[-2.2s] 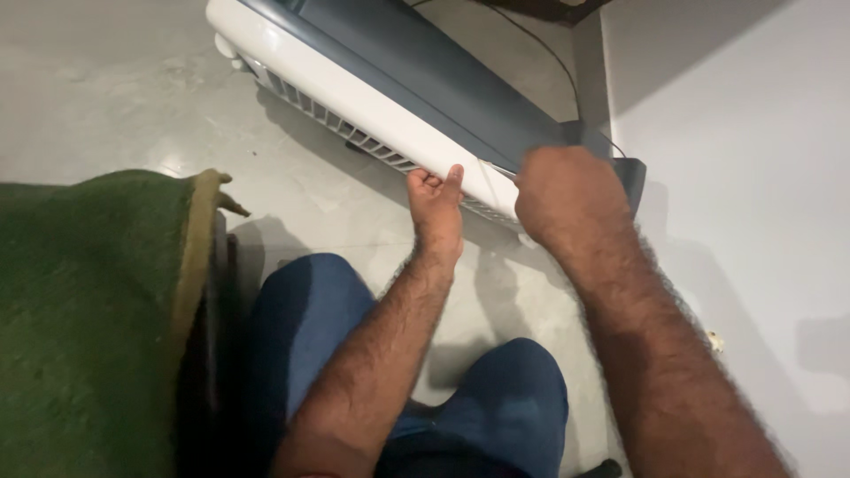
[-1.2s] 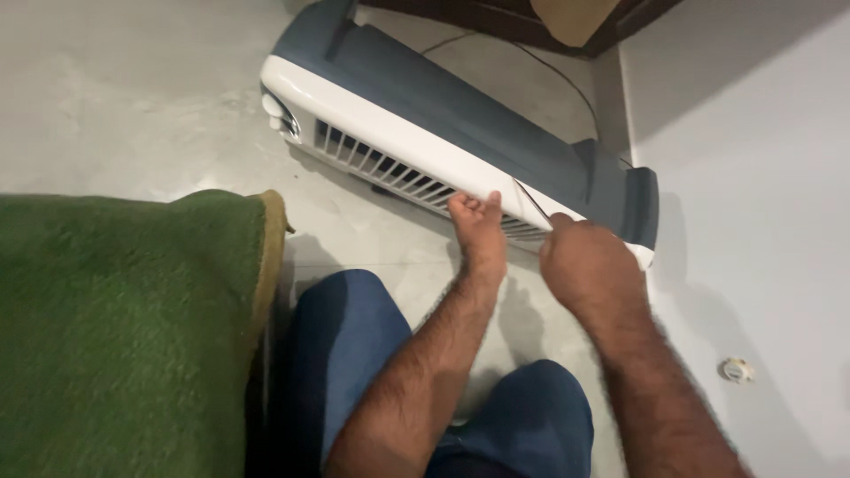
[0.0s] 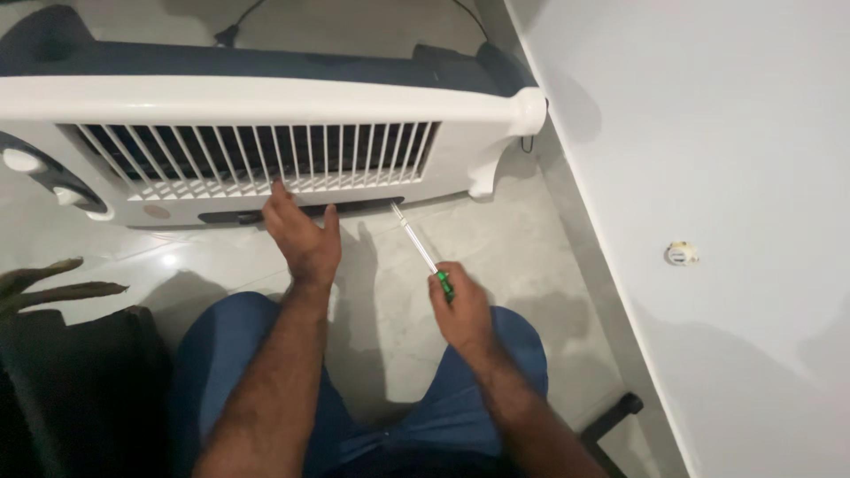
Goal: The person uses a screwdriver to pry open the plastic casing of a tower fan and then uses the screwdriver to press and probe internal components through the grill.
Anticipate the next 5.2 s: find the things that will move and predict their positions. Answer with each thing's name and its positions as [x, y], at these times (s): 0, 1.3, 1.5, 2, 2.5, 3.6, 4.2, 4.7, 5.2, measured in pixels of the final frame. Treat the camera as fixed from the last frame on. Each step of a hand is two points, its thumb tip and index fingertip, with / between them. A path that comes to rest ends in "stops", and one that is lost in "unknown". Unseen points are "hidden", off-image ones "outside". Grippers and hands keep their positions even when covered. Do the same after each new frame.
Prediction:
white and gray tower fan: [266, 135] [259, 102] [282, 100] [306, 99] [308, 165] [314, 163] [293, 187] [320, 136] [309, 139]
green-handled screwdriver: [429, 262] [452, 195] [441, 184] [441, 264] [448, 267] [374, 208] [329, 170] [387, 232] [356, 274]
left hand: [327, 208]/[279, 185] [249, 93]/[233, 97] [297, 112]/[252, 88] [320, 186]/[334, 91] [351, 233]/[328, 140] [328, 144]/[285, 103] [288, 132]/[254, 116] [205, 183]/[168, 124] [208, 179]/[172, 110]
right hand: [431, 278]/[438, 270] [440, 188]/[437, 194] [431, 181]/[422, 181] [426, 266]/[421, 268] [455, 294]/[452, 265] [408, 253]/[383, 213] [388, 195]/[351, 169] [393, 250]/[400, 233] [339, 304]/[366, 296]

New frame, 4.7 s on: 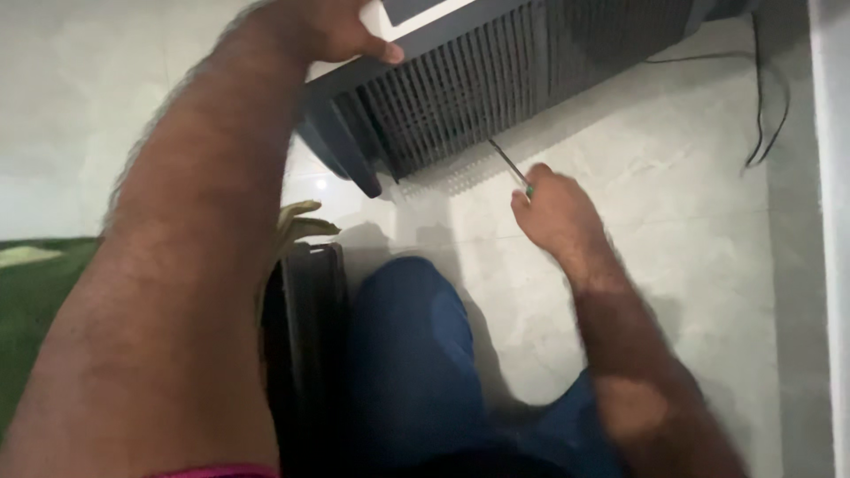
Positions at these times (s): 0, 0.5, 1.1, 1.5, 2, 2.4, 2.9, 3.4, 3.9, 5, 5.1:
white and gray tower fan: [505, 60] [495, 60] [500, 84] [502, 93] [549, 157] [604, 131] [693, 142] [749, 108] [705, 111] [520, 103] [525, 99]
green-handled screwdriver: [522, 179] [483, 199] [406, 184] [436, 199] [601, 216] [726, 166] [573, 217] [572, 175] [677, 187] [584, 187] [605, 176]
left hand: [397, 68]/[388, 11] [400, 65]/outside [345, 37]/[363, 43] [324, 143]/[348, 119] [419, 123]/[438, 84] outside [536, 12]/outside [545, 75]/outside outside [398, 125]/[334, 108] [407, 154]/[349, 137]
right hand: [521, 198]/[532, 186] [456, 220]/[482, 224] [389, 216]/[414, 186] [408, 226]/[435, 201] [529, 254]/[571, 225] [625, 206]/[676, 166] [538, 259]/[585, 224] [539, 230]/[573, 196] [607, 213]/[650, 150] [554, 195]/[558, 193] [571, 180]/[579, 176]

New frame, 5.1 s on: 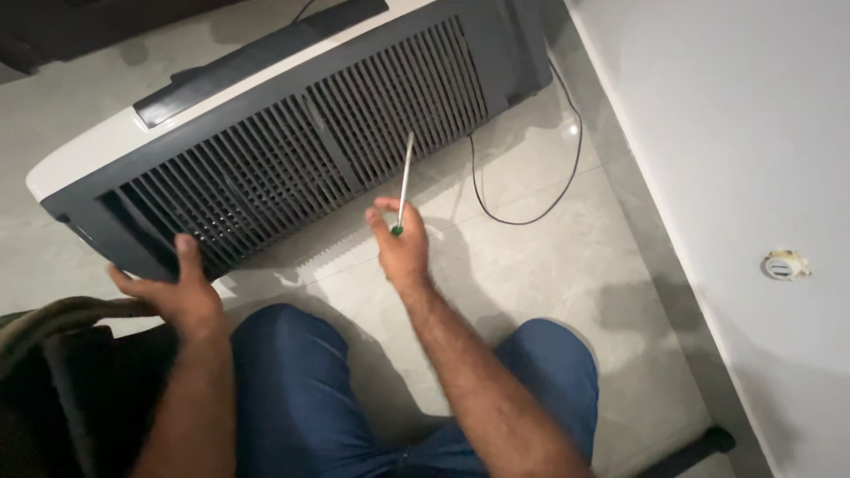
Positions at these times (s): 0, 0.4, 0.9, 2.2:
white and gray tower fan: [305, 135] [322, 121] [267, 88] [658, 72]
green-handled screwdriver: [402, 197] [405, 162] [379, 144] hidden
left hand: [187, 245]/[100, 257] [216, 262]/[123, 255] [150, 254]/[17, 247] outside/[414, 56]
right hand: [367, 214]/[378, 204] [374, 181]/[388, 167] [349, 172]/[365, 145] unknown

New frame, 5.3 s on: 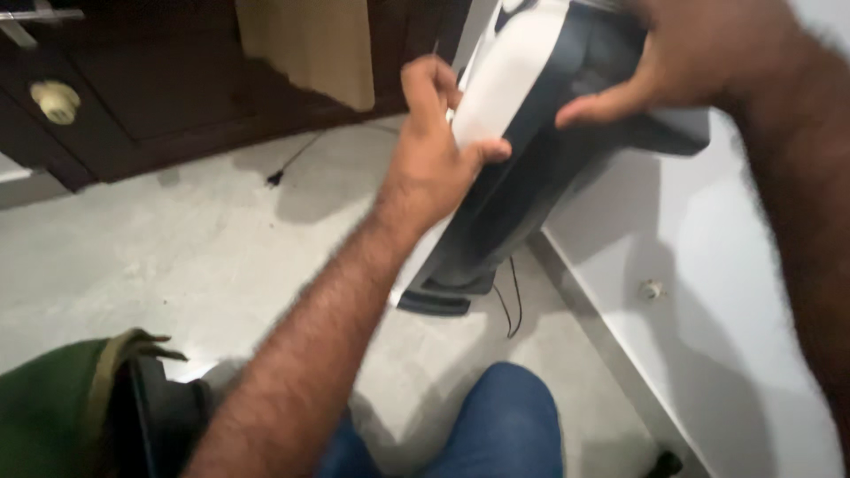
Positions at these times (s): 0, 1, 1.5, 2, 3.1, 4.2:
white and gray tower fan: [518, 153] [519, 129] [511, 142] [512, 134] [501, 144] [540, 124]
green-handled screwdriver: hidden [603, 36] [608, 38] [598, 202] [561, 248] [601, 219]
left hand: [504, 149]/[445, 78] [505, 147]/[461, 70] [496, 144]/[450, 76] [492, 142]/[449, 78] [498, 154]/[460, 93] [508, 109]/[479, 44]
right hand: [577, 127]/outside [558, 148]/outside [560, 144]/outside [597, 215]/[603, 219] [557, 230]/[546, 260] [568, 205]/[566, 195]

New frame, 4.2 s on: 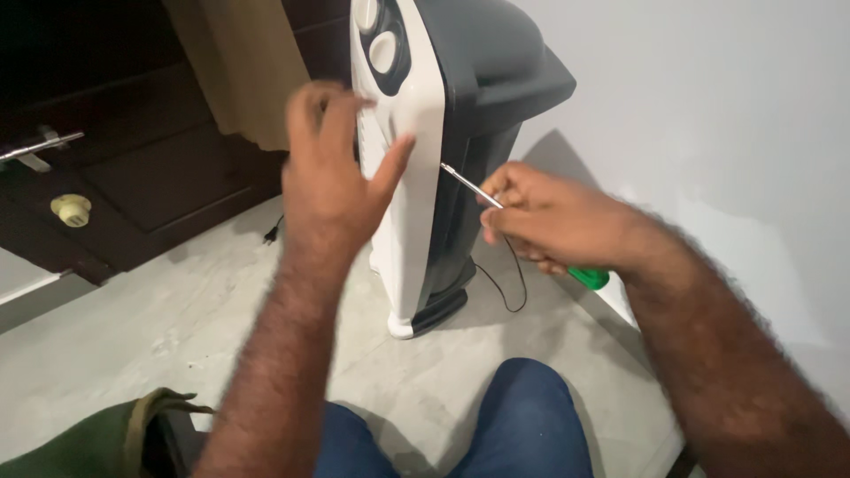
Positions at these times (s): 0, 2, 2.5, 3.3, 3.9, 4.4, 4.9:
white and gray tower fan: [445, 153] [487, 164] [491, 175] [453, 166] [456, 171] [452, 176] [467, 212]
green-handled screwdriver: [521, 222] [552, 184] [545, 238] [546, 263] [552, 229] [563, 226] [535, 234]
left hand: [416, 145]/[376, 99] [476, 151]/[453, 76] [433, 206]/[465, 189] [405, 207]/[397, 203] [402, 210]/[397, 207] [401, 210]/[403, 208] [431, 204]/[437, 205]
right hand: [488, 216]/[489, 207] [575, 134]/[554, 164] [598, 217]/[571, 230] [606, 269]/[574, 275] [529, 224]/[541, 217] [629, 235]/[603, 220] [586, 230]/[574, 213]

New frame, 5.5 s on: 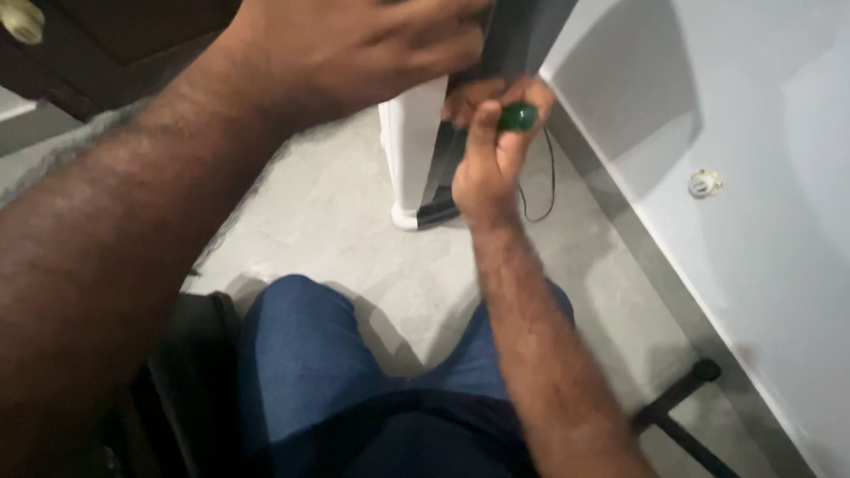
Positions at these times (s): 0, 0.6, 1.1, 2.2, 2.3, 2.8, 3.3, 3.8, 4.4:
white and gray tower fan: [445, 73] [426, 86] [413, 96] [460, 69] [457, 73] [462, 79] [469, 87] [455, 69] [462, 82]
green-handled screwdriver: [502, 117] [508, 50] [508, 85] [547, 151] [543, 153] [518, 131] [468, 187] [551, 134] [541, 173]
right hand: [498, 109]/[503, 101] [480, 45]/[492, 34] [509, 56]/[516, 60] [607, 159]/[598, 144] [598, 163]/[594, 146] [565, 117]/[553, 106] [438, 195]/[469, 182] [615, 126]/[602, 121] [580, 191]/[585, 177]

